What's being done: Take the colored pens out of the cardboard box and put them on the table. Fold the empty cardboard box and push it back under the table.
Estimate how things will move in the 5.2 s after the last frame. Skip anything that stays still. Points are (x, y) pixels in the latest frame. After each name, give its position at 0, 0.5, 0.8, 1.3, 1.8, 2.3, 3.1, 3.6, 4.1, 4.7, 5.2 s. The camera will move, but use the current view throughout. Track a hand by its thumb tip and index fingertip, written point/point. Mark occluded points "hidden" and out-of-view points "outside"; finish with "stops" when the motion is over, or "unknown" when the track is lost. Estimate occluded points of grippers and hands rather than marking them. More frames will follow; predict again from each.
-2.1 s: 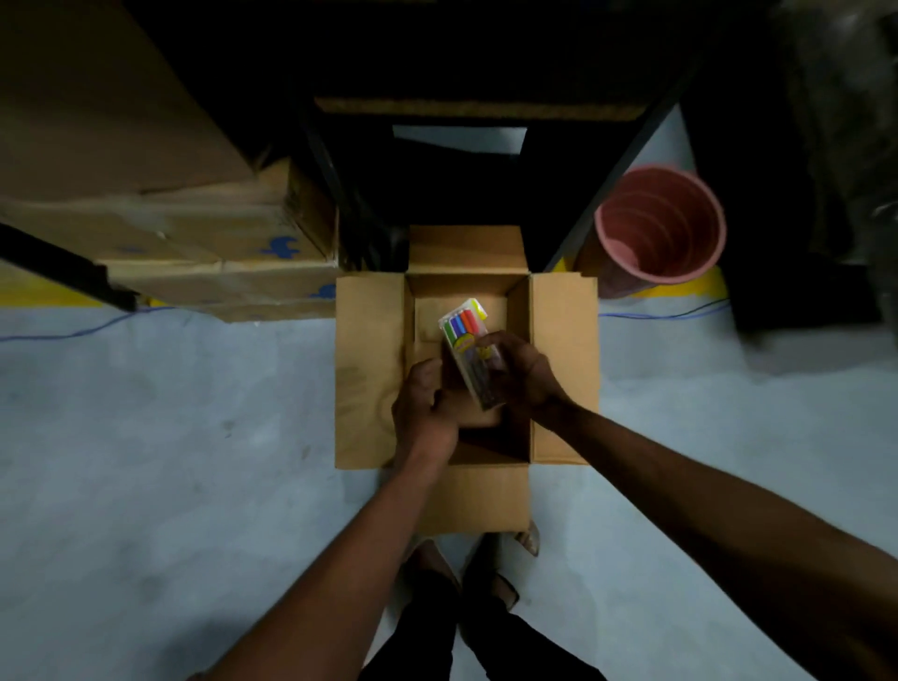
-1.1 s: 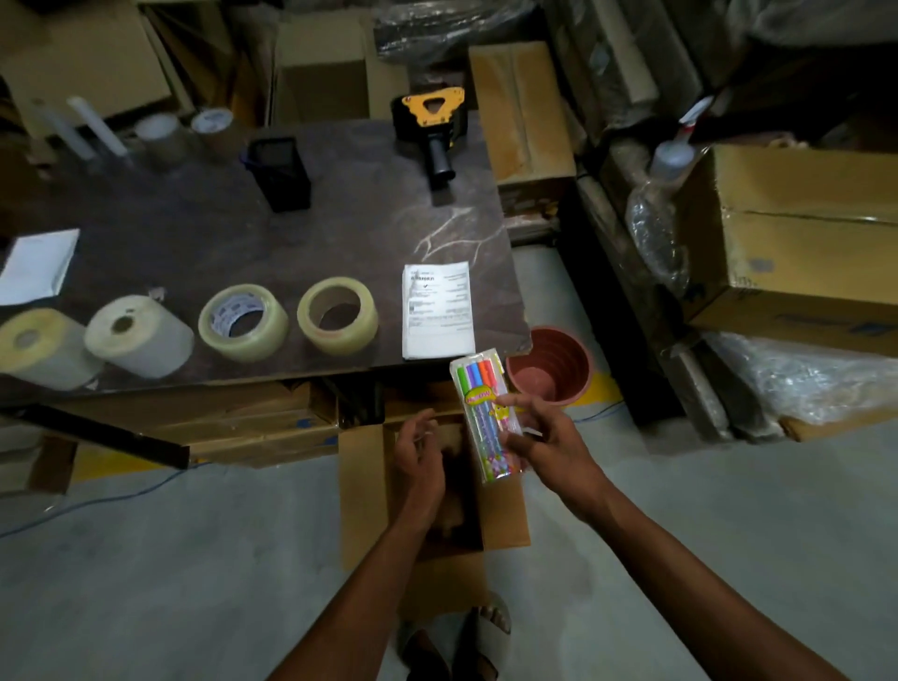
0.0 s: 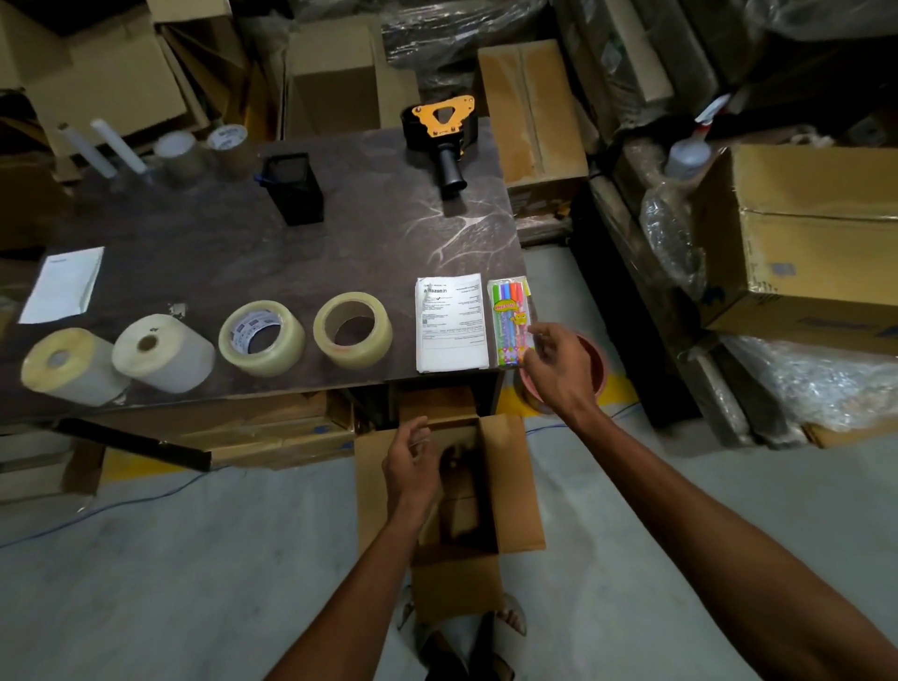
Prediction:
left hand: (427, 442)/(426, 420) (429, 535)/(430, 513) (426, 594)/(429, 576) (424, 623)/(419, 604) (423, 615)/(427, 608) (419, 565)/(412, 560) (426, 527)/(428, 512) (413, 454)/(402, 434) (396, 485)/(377, 458) (380, 506)/(361, 482) (425, 513)/(417, 490)
right hand: (527, 351)/(532, 334) (521, 513)/(515, 500) (508, 590)/(502, 577) (472, 614)/(482, 597) (485, 613)/(495, 595) (484, 560)/(490, 550) (471, 489)/(473, 489) unknown

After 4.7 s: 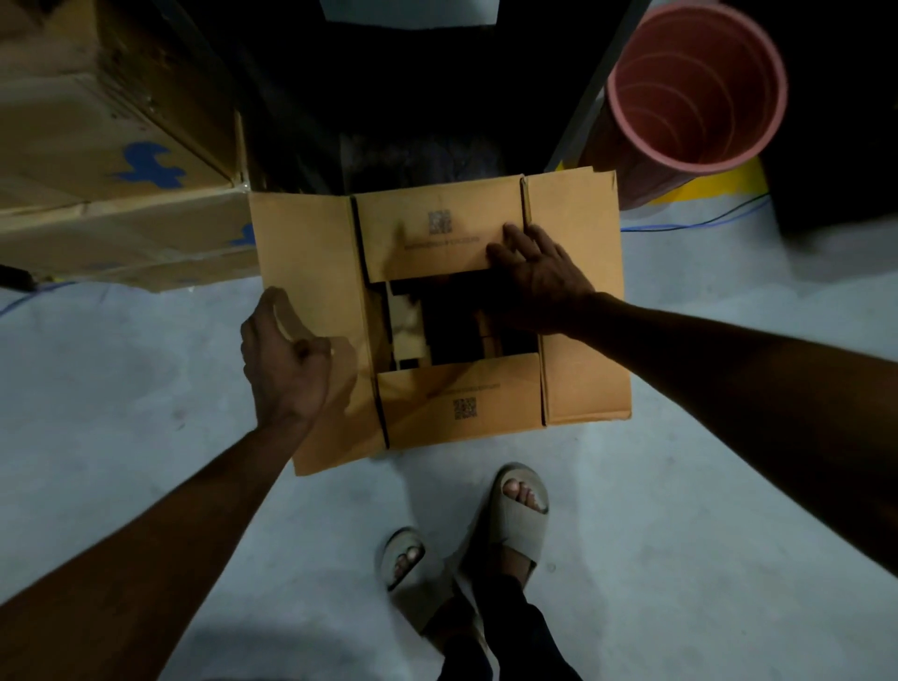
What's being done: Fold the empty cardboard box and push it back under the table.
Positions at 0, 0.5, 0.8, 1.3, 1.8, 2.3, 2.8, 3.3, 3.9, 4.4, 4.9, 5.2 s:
brown cardboard box: (449, 312) (468, 307) (477, 306) (449, 307) (444, 306) (462, 285) (421, 238) (421, 204) (419, 180) (415, 162) (413, 152) (405, 129)
left hand: (317, 339)/(269, 289) (415, 353)/(397, 307) (439, 390)/(429, 342) (476, 436)/(429, 365) (415, 454)/(413, 373) (424, 423)/(415, 349) (398, 393)/(393, 314) (374, 331)/(388, 257) (402, 343)/(389, 259) (382, 280)/(379, 187) (367, 249)/(370, 171) (385, 265)/(377, 197)
right hand: (494, 314)/(495, 241) (552, 305)/(597, 258) (561, 336)/(609, 297) (489, 444)/(510, 370) (516, 427)/(501, 366) (506, 421)/(519, 345) (510, 351)/(498, 292) (507, 316)/(485, 255) (501, 315)/(478, 240) (490, 258)/(465, 164) (478, 245)/(463, 151) (476, 241)/(467, 159)

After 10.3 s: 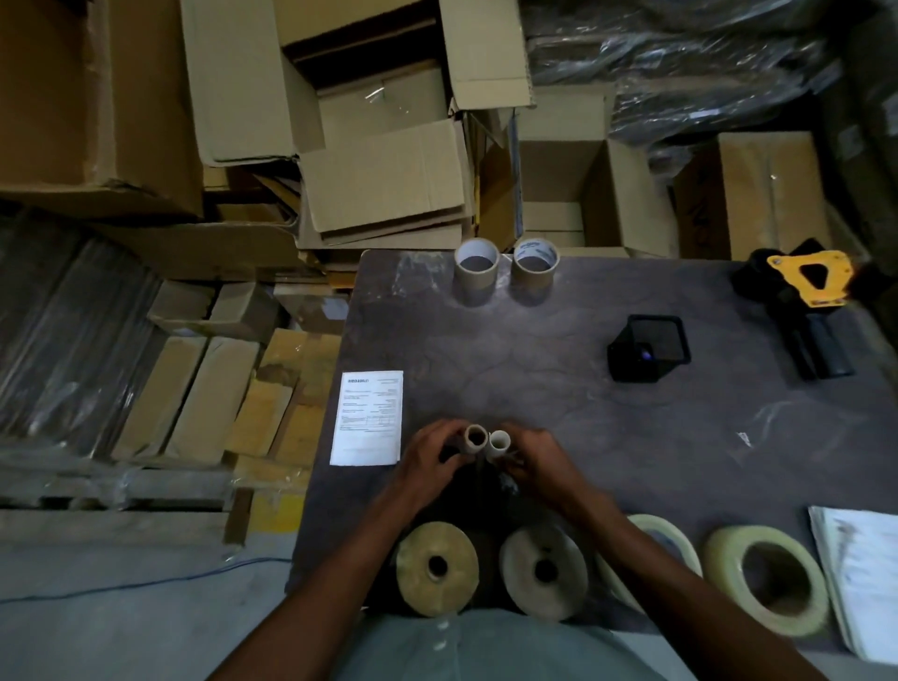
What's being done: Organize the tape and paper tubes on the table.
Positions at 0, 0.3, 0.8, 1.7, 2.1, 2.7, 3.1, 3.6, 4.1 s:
thin brown tape roll: (476, 268) (476, 268) (476, 268) (482, 304) (482, 378) (482, 406) stops
thin brown tape roll with printed core: (533, 267) (533, 267) (533, 267) (531, 304) (537, 391) (538, 420) stops
left hand: (472, 458)/(470, 432) (465, 459)/(468, 430) (449, 346)/(450, 318) (474, 322)/(475, 316) (470, 404)/(476, 398) (451, 425)/(468, 384) (425, 469)/(430, 444) (455, 647)/(417, 521) (461, 655)/(425, 562)
right hand: (493, 458)/(502, 452) (499, 464)/(496, 447) (525, 346)/(527, 325) (536, 335)/(532, 336) (540, 426)/(529, 423) (538, 465)/(533, 454) (548, 495)/(552, 460) (505, 630)/(581, 541) (512, 638)/(567, 566)

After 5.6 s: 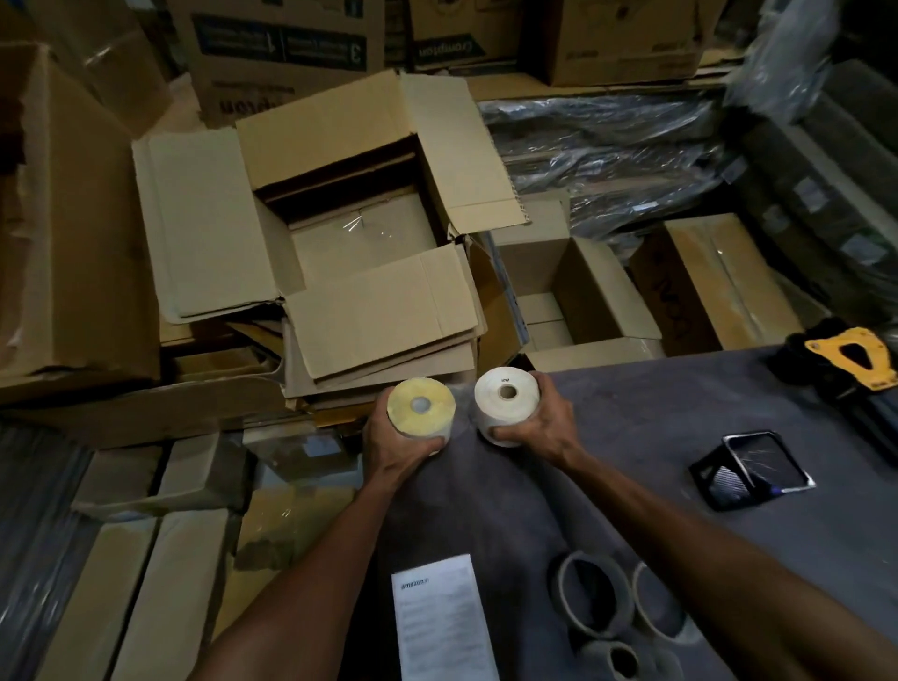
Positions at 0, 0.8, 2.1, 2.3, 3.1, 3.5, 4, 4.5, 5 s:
clear tape roll with printed core: hidden hidden outside outside (866, 581) (655, 424) (603, 396) (591, 399) (593, 402)
clear tape roll with brown core: hidden hidden outside outside outside (769, 384) (667, 382) stops
left hand: (448, 439)/(401, 397) (479, 472)/(425, 427) outside outside outside/(882, 549) (731, 458)/(644, 405) (660, 408)/(594, 381) (645, 420)/(566, 389) (694, 468)/(683, 452)
right hand: (489, 431)/(522, 377) (529, 446)/(557, 395) outside outside outside (779, 428)/(795, 340) (691, 416)/(673, 346) (685, 424)/(669, 349) (773, 428)/(758, 400)

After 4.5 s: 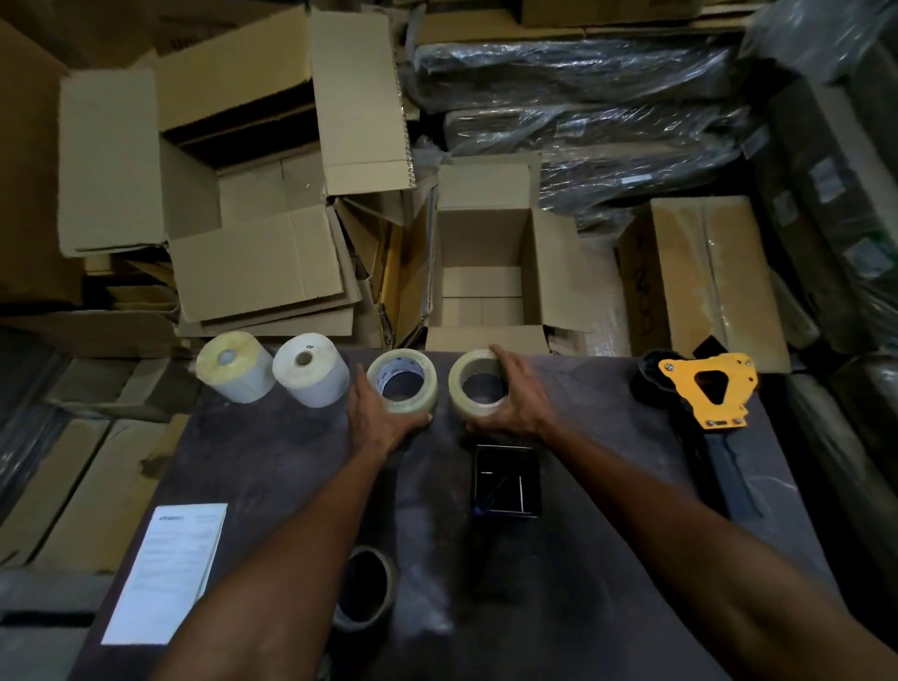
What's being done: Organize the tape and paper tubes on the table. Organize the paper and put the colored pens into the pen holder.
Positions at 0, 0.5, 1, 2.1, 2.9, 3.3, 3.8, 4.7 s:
left hand: (430, 414)/(367, 369) (412, 471)/(406, 453) outside outside outside outside outside outside
right hand: (469, 426)/(496, 345) (555, 448)/(560, 415) outside outside outside outside outside outside

